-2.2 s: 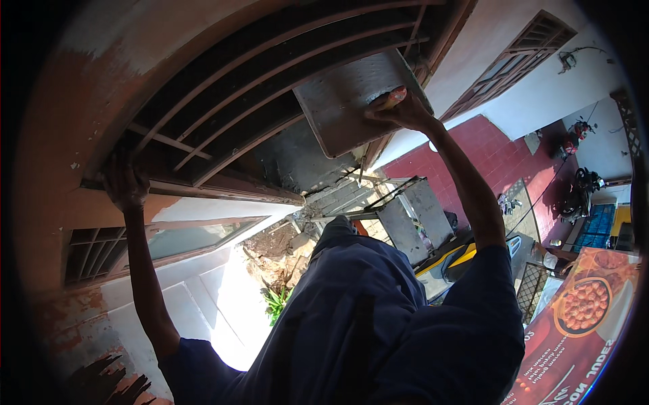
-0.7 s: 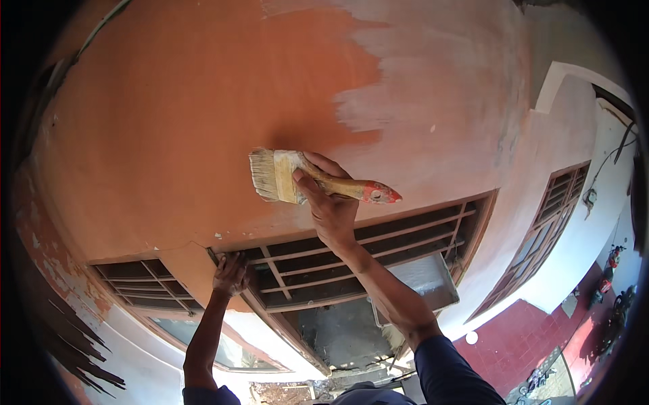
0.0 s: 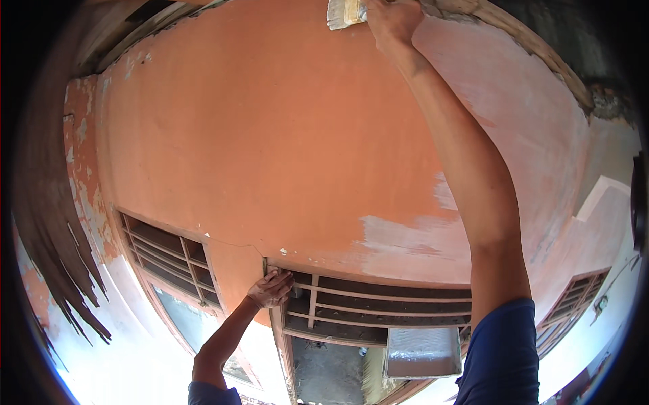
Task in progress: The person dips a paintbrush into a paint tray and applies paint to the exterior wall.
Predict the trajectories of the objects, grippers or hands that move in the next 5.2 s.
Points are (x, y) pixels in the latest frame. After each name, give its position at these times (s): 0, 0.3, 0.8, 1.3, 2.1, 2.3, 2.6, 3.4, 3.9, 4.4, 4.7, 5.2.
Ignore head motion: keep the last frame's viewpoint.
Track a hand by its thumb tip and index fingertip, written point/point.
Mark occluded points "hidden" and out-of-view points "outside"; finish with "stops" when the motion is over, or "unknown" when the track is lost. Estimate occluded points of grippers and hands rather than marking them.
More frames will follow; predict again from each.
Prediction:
wide paintbrush with red-tipped wooden handle: (357, 9) (319, 14) (321, 6) (339, 6) (368, 7) (376, 8) (374, 2) (388, 0) (418, 8) (425, 13) (473, 25) (510, 52)
right hand: outside outside outside outside outside outside outside outside outside outside (464, 8)/(470, 6) (491, 42)/(499, 40)

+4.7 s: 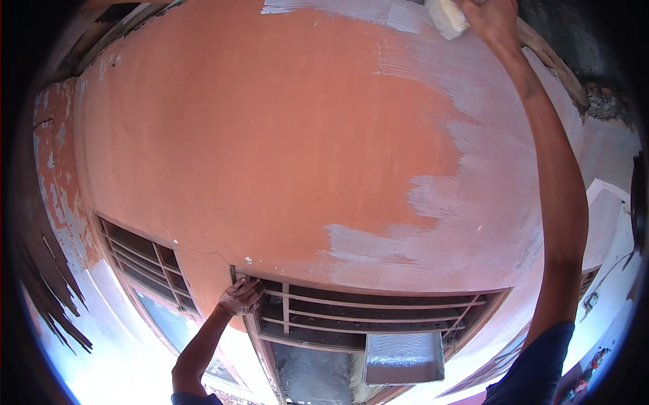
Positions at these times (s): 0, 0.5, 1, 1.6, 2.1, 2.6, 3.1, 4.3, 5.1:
wide paintbrush with red-tipped wooden handle: (456, 10) (499, 41) hidden hidden (560, 89) (433, 12) (474, 32) hidden (406, 362)
right hand: outside (477, 30)/(487, 28) outside (445, 3)/outside (556, 75)/(562, 78) (452, 13)/(458, 12) (477, 33)/(483, 31) unknown

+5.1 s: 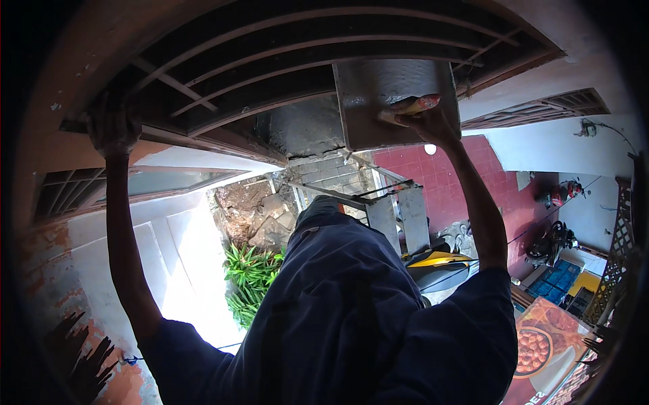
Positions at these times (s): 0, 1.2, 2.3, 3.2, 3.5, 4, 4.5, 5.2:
wide paintbrush with red-tipped wooden handle: (406, 107) (382, 87) (79, 160) (131, 74) (193, 51) (51, 181) (459, 56) (495, 175)
left hand: (129, 104)/(124, 88) (142, 105)/(135, 90) (151, 107)/(142, 92) (144, 105)/(138, 91) (146, 103)/(140, 88) (148, 103)/(140, 86) (154, 90)/(143, 70) (123, 74)/(79, 104)
right hand: (398, 119)/(396, 107) (390, 90)/(391, 49) (89, 166)/(61, 172) (135, 83)/(108, 72) (175, 62)/(163, 36) (57, 182)/(29, 187) (437, 49)/(454, 24) (493, 164)/(502, 153)

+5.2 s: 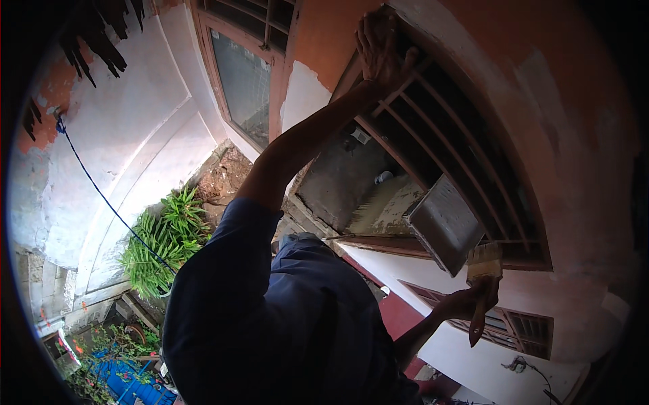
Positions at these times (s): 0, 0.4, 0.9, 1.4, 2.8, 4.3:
wide paintbrush with red-tipped wooden handle: (483, 287) (472, 294) (466, 296) (459, 296) (444, 300) (436, 302)
left hand: (421, 54)/(395, 18) (434, 56)/(405, 15) (447, 77)/(426, 34) (445, 84)/(433, 44) (393, 65)/(386, 66) (406, 22)/(412, 55)
right hand: (488, 277)/(492, 279) (477, 286)/(478, 287) (469, 288)/(472, 288) (464, 291)/(466, 291) (448, 298)/(449, 294) (442, 300)/(443, 295)

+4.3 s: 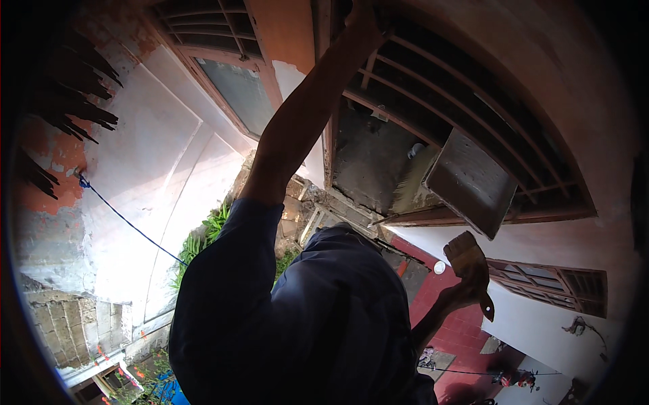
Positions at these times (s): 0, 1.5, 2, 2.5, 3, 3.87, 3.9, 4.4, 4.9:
wide paintbrush with red-tipped wooden handle: (473, 271) (469, 233) (524, 129) outside (536, 59) (520, 68) (549, 92) (525, 80) (612, 252)
left hand: outside/(366, 14) (351, 59)/(348, 50) (346, 38)/(353, 29) (347, 39)/(346, 32) (349, 35)/(346, 31) (345, 33)/(343, 27) stops
right hand: (478, 269)/(480, 263) (477, 232)/(480, 218) (524, 126)/(537, 116) outside (528, 54)/(545, 41) (496, 61)/(510, 44) (539, 85)/(552, 75) (536, 83)/(556, 71) (616, 244)/(619, 243)

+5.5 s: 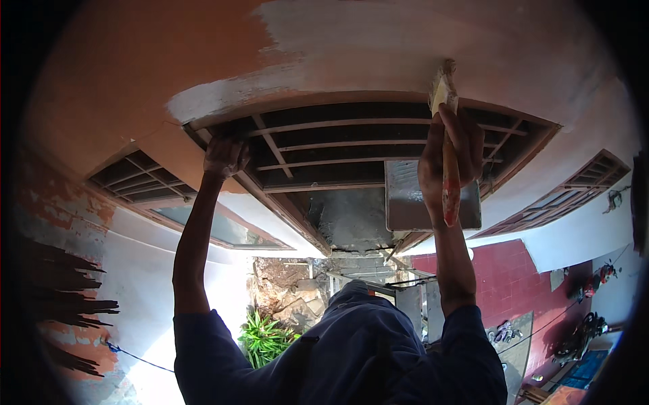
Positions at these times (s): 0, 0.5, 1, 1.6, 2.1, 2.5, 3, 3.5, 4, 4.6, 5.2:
wide paintbrush with red-tipped wooden handle: (447, 132) (204, 162) (221, 180) (348, 176) (258, 166) (260, 152) (290, 144) (308, 146) (406, 140) (436, 202) (454, 201)
right hand: (440, 118)/(444, 106) (197, 168)/(177, 143) (221, 191)/(197, 179) (363, 166)/(355, 151) (266, 178)/(240, 165) (266, 166)/(239, 144) (283, 165)/(266, 139) (303, 163)/(282, 137) (384, 136)/(378, 109) (432, 210)/(429, 201) (452, 205)/(453, 192)

